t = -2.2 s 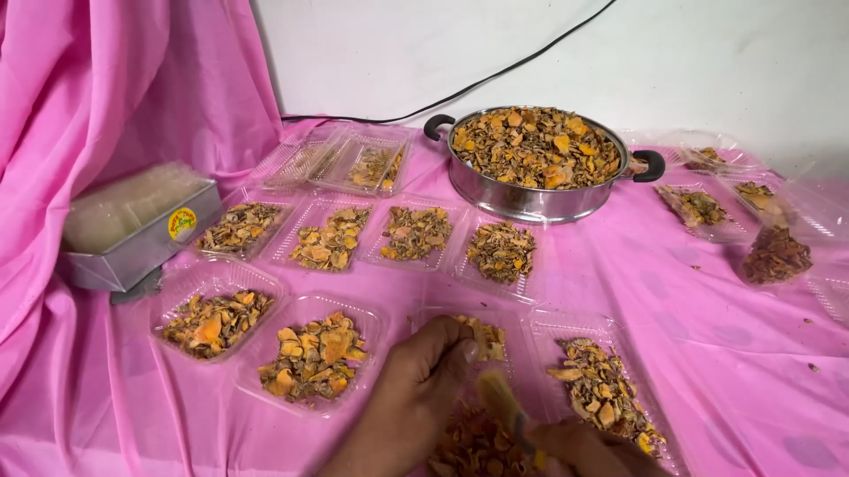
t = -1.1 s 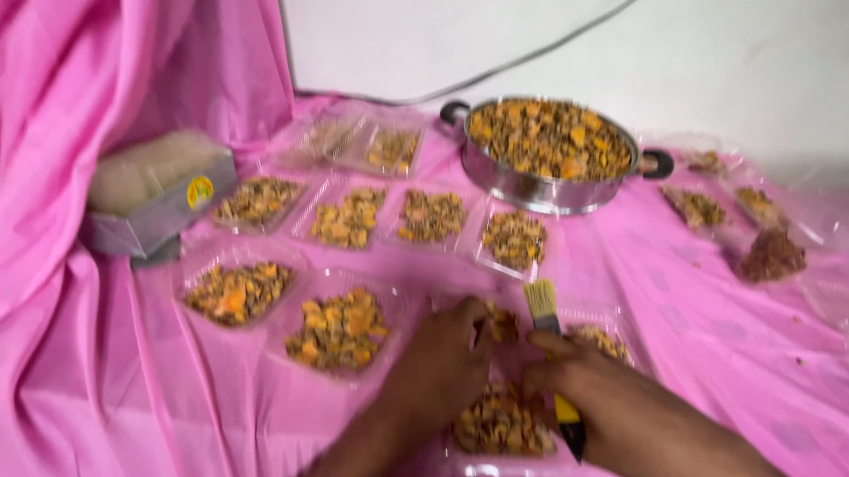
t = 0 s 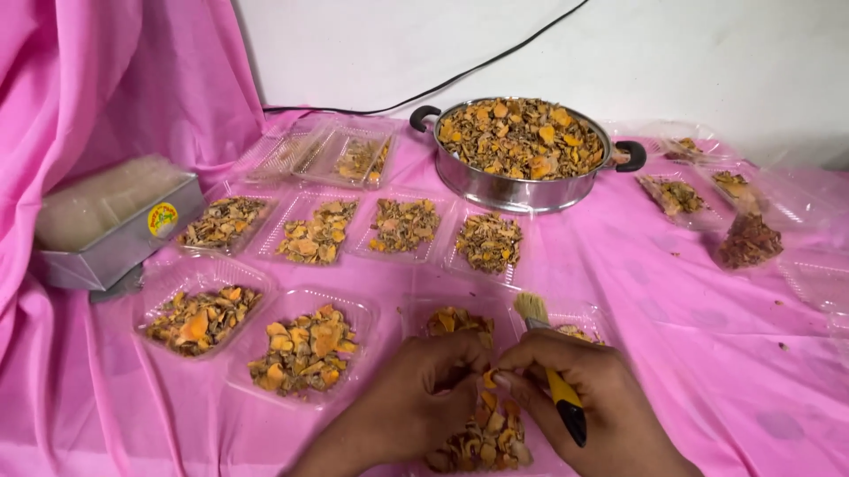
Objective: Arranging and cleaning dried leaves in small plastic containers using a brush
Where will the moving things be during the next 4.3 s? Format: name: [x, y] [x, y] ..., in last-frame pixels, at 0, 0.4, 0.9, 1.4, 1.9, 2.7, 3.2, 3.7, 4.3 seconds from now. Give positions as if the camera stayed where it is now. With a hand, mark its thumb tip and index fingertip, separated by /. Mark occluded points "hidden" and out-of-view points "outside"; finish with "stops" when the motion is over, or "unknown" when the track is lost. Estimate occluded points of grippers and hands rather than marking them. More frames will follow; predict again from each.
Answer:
yellow-handled paintbrush: [556, 378] [589, 389] [520, 439] [531, 407] [544, 371] [615, 387] [561, 434] [568, 421] [672, 395]
small orange dried slice: [490, 379] [472, 346] [474, 344] [475, 326] [491, 376] [491, 354] [479, 325] [480, 329] hidden
left hand: [474, 387]/[473, 397] [459, 363]/[442, 368] [473, 362]/[451, 366] [467, 366]/[464, 368] [479, 380]/[480, 388] [485, 356]/[465, 380] [475, 344]/[469, 364] [475, 336]/[487, 347] [449, 321]/[448, 344]
right hand: [501, 380]/[498, 383] [590, 389]/[564, 366] [540, 426]/[505, 417] unknown

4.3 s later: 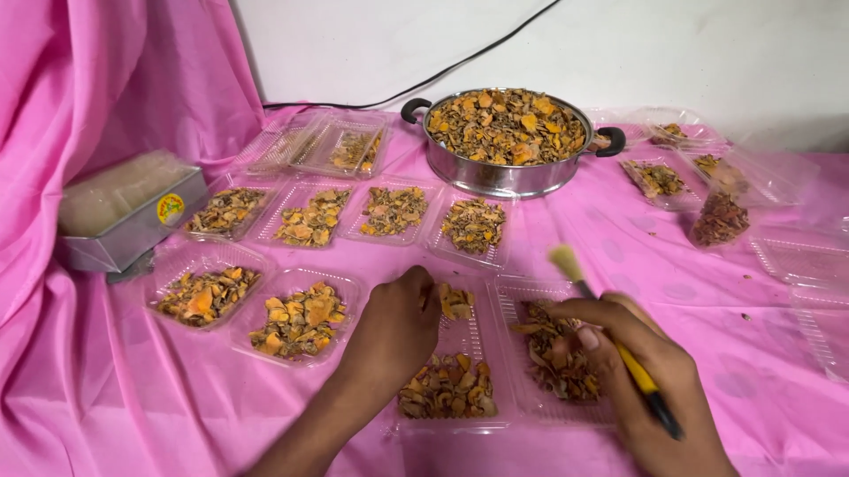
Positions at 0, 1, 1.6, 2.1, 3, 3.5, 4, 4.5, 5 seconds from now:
yellow-handled paintbrush: [617, 344] [514, 354] [516, 351] [538, 348] [573, 343] [542, 372] [519, 386] [557, 378] [535, 395]
broad yellow-orange dried slice: hidden hidden [463, 371] [468, 354] [456, 328] [450, 326] [446, 327] [451, 324] [452, 321]
left hand: [431, 292]/[430, 313] [450, 360]/[453, 363] [449, 378]/[453, 383] [457, 357]/[460, 366] [436, 342]/[416, 343] stops
right hand: [586, 337]/[549, 314] [473, 381]/[470, 382] [469, 375]/[468, 369] [485, 371]/[478, 352] [573, 338]/[542, 309] [539, 363]/[515, 347] [530, 380]/[505, 363] [556, 370]/[531, 356] [542, 375]/[516, 379]

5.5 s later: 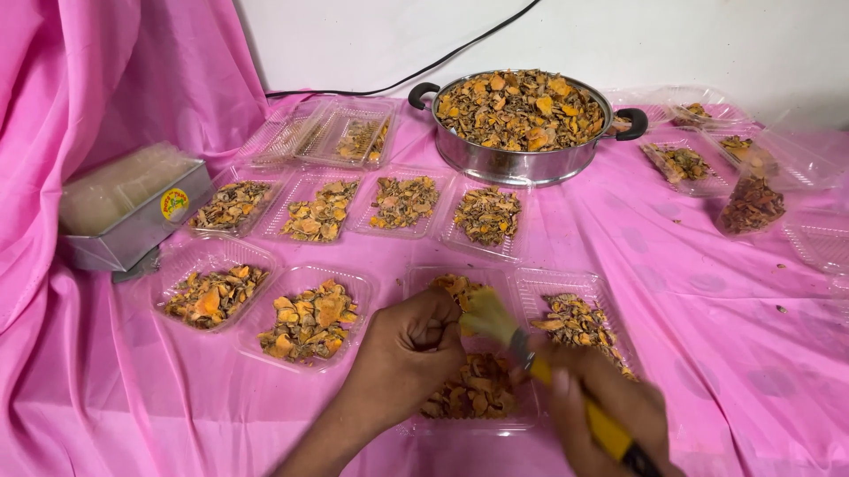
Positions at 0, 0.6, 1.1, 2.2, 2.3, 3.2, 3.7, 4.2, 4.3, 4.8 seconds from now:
yellow-handled paintbrush: [554, 380] [527, 408] [575, 375] [544, 335] [538, 334] [622, 367] [564, 414] [573, 381] [550, 421] [559, 333]
broad yellow-orange dried slice: [467, 322] [470, 319] [472, 317] [497, 342] [495, 338] [481, 330] [476, 321] [477, 314] stops
left hand: [452, 343]/[432, 348] [450, 338]/[438, 345] [460, 340]/[450, 342] [474, 367]/[478, 368] [471, 367]/[470, 369] [458, 355]/[457, 355] [455, 354]/[455, 352] [461, 342]/[458, 350] [459, 339]/[457, 345] [464, 340]/[476, 332]
right hand: [562, 376]/[534, 354] [549, 394]/[521, 381] [571, 371]/[545, 367] [511, 333]/[496, 331] [514, 334]/[497, 321] [606, 357]/[582, 338] [544, 413]/[530, 383] [568, 392]/[546, 359] [547, 402]/[521, 382] [528, 335]/[502, 300]

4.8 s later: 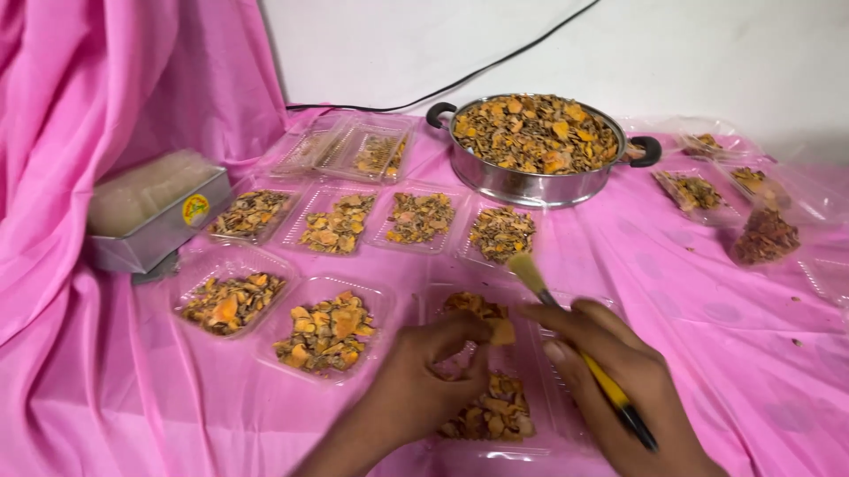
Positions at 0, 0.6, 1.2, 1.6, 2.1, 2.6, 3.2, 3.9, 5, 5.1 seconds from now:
yellow-handled paintbrush: [584, 354] [530, 306] [528, 363] [572, 369] [565, 371] [588, 366] [564, 432] [578, 375] [582, 362] [585, 375]
broad yellow-orange dried slice: [501, 331] [468, 317] hidden hidden hidden hidden hidden hidden hidden hidden
small curled orange dried slice: hidden hidden hidden [506, 379] [500, 367] [500, 363] [481, 338] stops
left hand: [484, 357]/[496, 348] [454, 338]/[456, 339] [452, 342]/[453, 345] [483, 384]/[489, 385] [478, 381]/[487, 382] [476, 387]/[484, 379] [473, 353]/[477, 361] [476, 360]/[481, 365] [477, 344]/[463, 360] [472, 343]/[457, 357]
right hand: [552, 354]/[525, 318] [516, 325]/[469, 293] [492, 404]/[485, 403] [513, 391]/[503, 383] [507, 375]/[507, 369] [541, 368]/[527, 337] [563, 421]/[541, 398] [555, 370]/[521, 348] [540, 384]/[516, 338] [590, 395]/[553, 336]

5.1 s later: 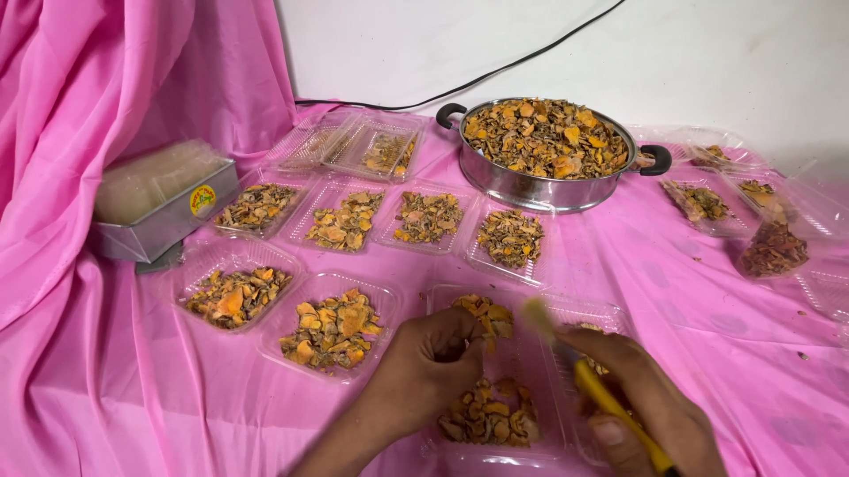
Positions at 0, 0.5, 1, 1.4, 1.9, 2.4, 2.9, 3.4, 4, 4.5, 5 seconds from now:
yellow-handled paintbrush: [594, 387] [551, 410] [546, 334] [552, 319] [522, 384] [527, 353] [572, 371] [566, 367] [647, 421] [560, 458] [562, 381]
small curled orange dried slice: [490, 344] [482, 324] [493, 338] hidden hidden hidden hidden hidden hidden hidden hidden
thin brownish dried slice: hidden hidden hidden hidden hidden hidden [503, 371] [497, 355] [484, 350] [472, 345] [498, 363]
left hand: [477, 349]/[463, 363] [476, 340]/[468, 357] [482, 350]/[500, 341] [464, 347]/[469, 344] [457, 347]/[463, 344] [460, 345]/[464, 345] [489, 375]/[507, 376] [491, 365]/[495, 378] [468, 371]/[460, 372] [468, 360]/[459, 364] [477, 372]/[481, 381]
right hand: [600, 408]/[561, 346] [570, 415]/[541, 388] [497, 354]/[497, 342] [518, 349]/[493, 328] [543, 438]/[478, 401] [543, 418]/[497, 402] [515, 378]/[504, 367] [508, 368]/[510, 367] [669, 437]/[609, 364] [565, 457]/[546, 414] [533, 404]/[519, 361]

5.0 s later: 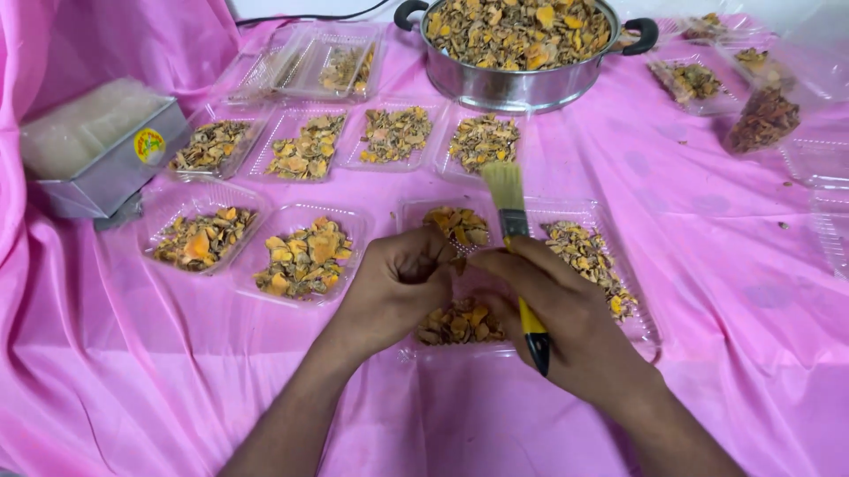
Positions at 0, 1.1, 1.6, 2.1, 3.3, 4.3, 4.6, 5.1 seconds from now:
yellow-handled paintbrush: [521, 272] [536, 254] [526, 251] [524, 253] [552, 319] [523, 199] [502, 271] [521, 266]
thin brownish dried slice: [459, 264] [481, 265] [474, 265] [467, 268] [461, 236] hidden hidden hidden
left hand: [442, 276]/[444, 283] [484, 275]/[490, 282] [465, 270]/[473, 273] [471, 275]/[460, 291] [445, 258]/[446, 263] [437, 259]/[440, 259] [438, 258]/[441, 257] [439, 260]/[451, 253]
right hand: [496, 298]/[477, 258] [490, 265]/[491, 274] [486, 267]/[478, 258] [481, 264]/[475, 259] [535, 328]/[527, 297] [557, 243]/[473, 216] [519, 319]/[493, 322] [488, 299]/[487, 303]

